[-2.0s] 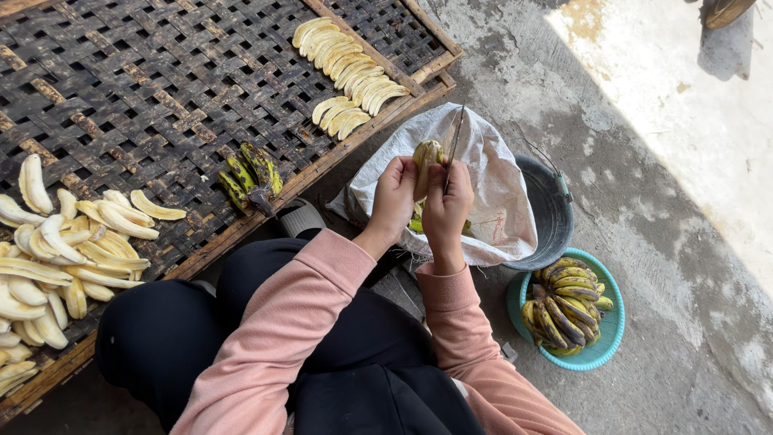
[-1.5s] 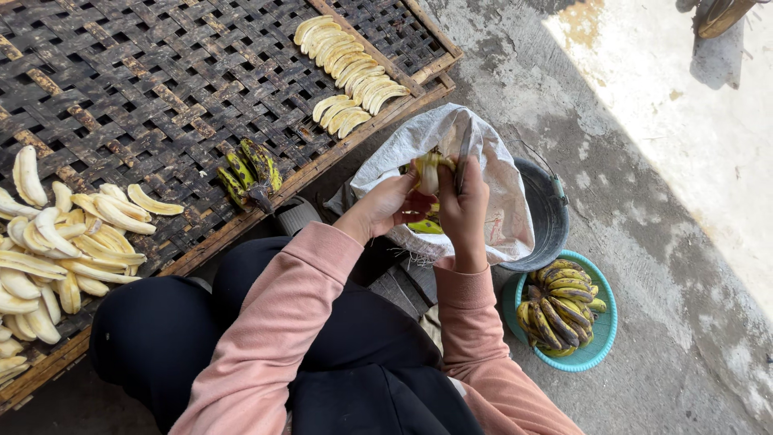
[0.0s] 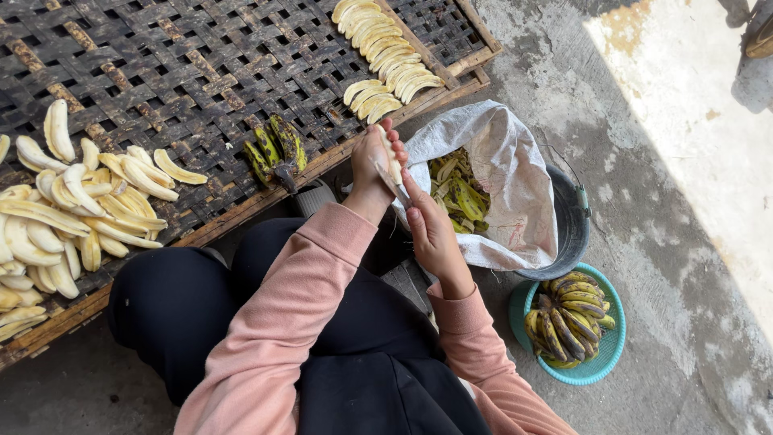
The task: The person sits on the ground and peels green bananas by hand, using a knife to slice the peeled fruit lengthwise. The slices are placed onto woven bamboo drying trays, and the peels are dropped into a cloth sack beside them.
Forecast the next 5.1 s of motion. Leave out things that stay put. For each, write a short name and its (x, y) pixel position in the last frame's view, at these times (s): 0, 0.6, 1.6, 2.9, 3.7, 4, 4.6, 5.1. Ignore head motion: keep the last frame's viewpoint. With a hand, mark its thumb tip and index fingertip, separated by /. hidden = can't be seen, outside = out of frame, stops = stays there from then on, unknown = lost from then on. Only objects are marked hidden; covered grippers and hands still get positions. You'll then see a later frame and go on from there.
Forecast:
kitchen knife: (393, 185) (380, 141) (311, 120) (443, 130) (475, 142) (482, 165) (496, 133) (513, 138)
small banana: (389, 157) (387, 165) (168, 171) stops
small banana: hidden hidden hidden (421, 144) (454, 155) (448, 152) (444, 154) (450, 157)
small bunch of green bananas: (277, 152) (277, 152) (281, 136) (290, 155) stops
left hand: (371, 125)/(389, 122) (380, 137)/(391, 129) (313, 179)/(291, 149) (420, 142)/(432, 148) (450, 168)/(464, 148) (440, 156)/(447, 133) (444, 162)/(451, 146) (441, 154)/(455, 144)
right hand: (410, 208)/(407, 174) (390, 179)/(395, 141) (292, 140)/(316, 135) (412, 168)/(429, 153) (472, 179)/(480, 163) (497, 174)/(471, 175) (457, 154)/(460, 144) (471, 154)/(470, 153)

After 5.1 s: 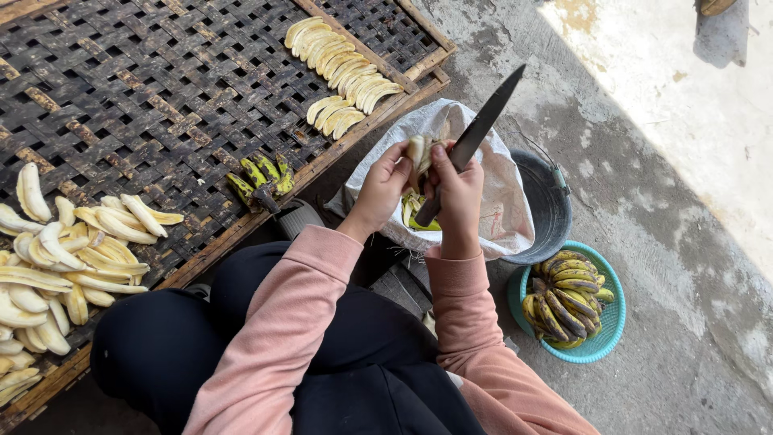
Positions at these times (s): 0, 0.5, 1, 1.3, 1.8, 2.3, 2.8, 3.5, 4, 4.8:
kitchen knife: (476, 130) (452, 146) (414, 151) (436, 151) (473, 156) (468, 137) (463, 153) (377, 188) (348, 185) (278, 139)
small banana: (419, 158) (384, 153) (378, 155) (394, 167) (387, 134) (421, 162) (374, 119) (339, 152) (337, 160) (279, 153)
left hand: (410, 157)/(422, 144) (384, 143)/(387, 131) (376, 144)/(388, 145) (419, 181)/(410, 163) (393, 142)/(394, 130) (424, 176)/(422, 160) (376, 132)/(376, 108) (319, 124)/(342, 117) (322, 134)/(339, 129) (296, 136)/(310, 135)
right hand: (439, 152)/(438, 151) (421, 178)/(431, 159) (403, 179)/(407, 167) (434, 160)/(436, 160) (464, 166)/(466, 163) (436, 147)/(439, 144) (454, 176)/(462, 150) (395, 201)/(390, 166) (366, 205)/(358, 170) (320, 169)/(302, 127)

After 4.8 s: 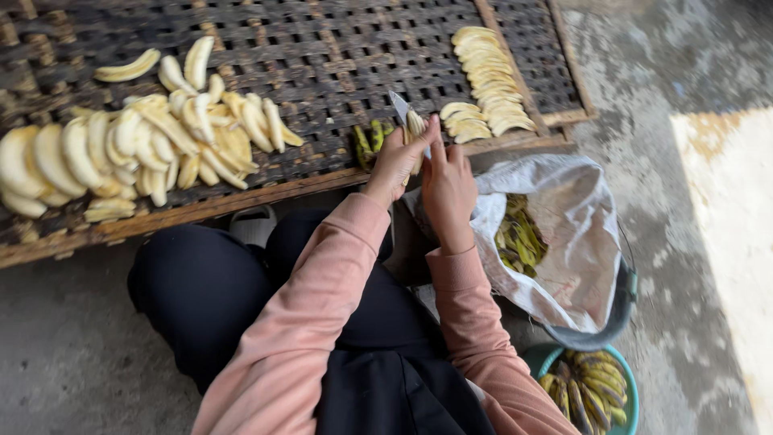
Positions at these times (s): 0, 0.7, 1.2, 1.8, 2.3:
kitchen knife: (407, 117) (399, 141) (466, 137) (522, 171) (562, 177)
small banana: (415, 130) (236, 119) stops
small banana: (390, 133) (390, 133) (435, 152) (492, 161) (539, 189)
small bunch of green bananas: (372, 143) (371, 138) (343, 107) (351, 121) (351, 121)
left hand: (419, 122)/(429, 128) (382, 183)/(392, 148) (354, 134)/(364, 110) (488, 171)/(490, 148) (521, 188)/(538, 172)
right hand: (426, 161)/(435, 118) (404, 177)/(408, 148) (435, 157)/(437, 147) (513, 202)/(540, 173) (546, 206)/(547, 191)

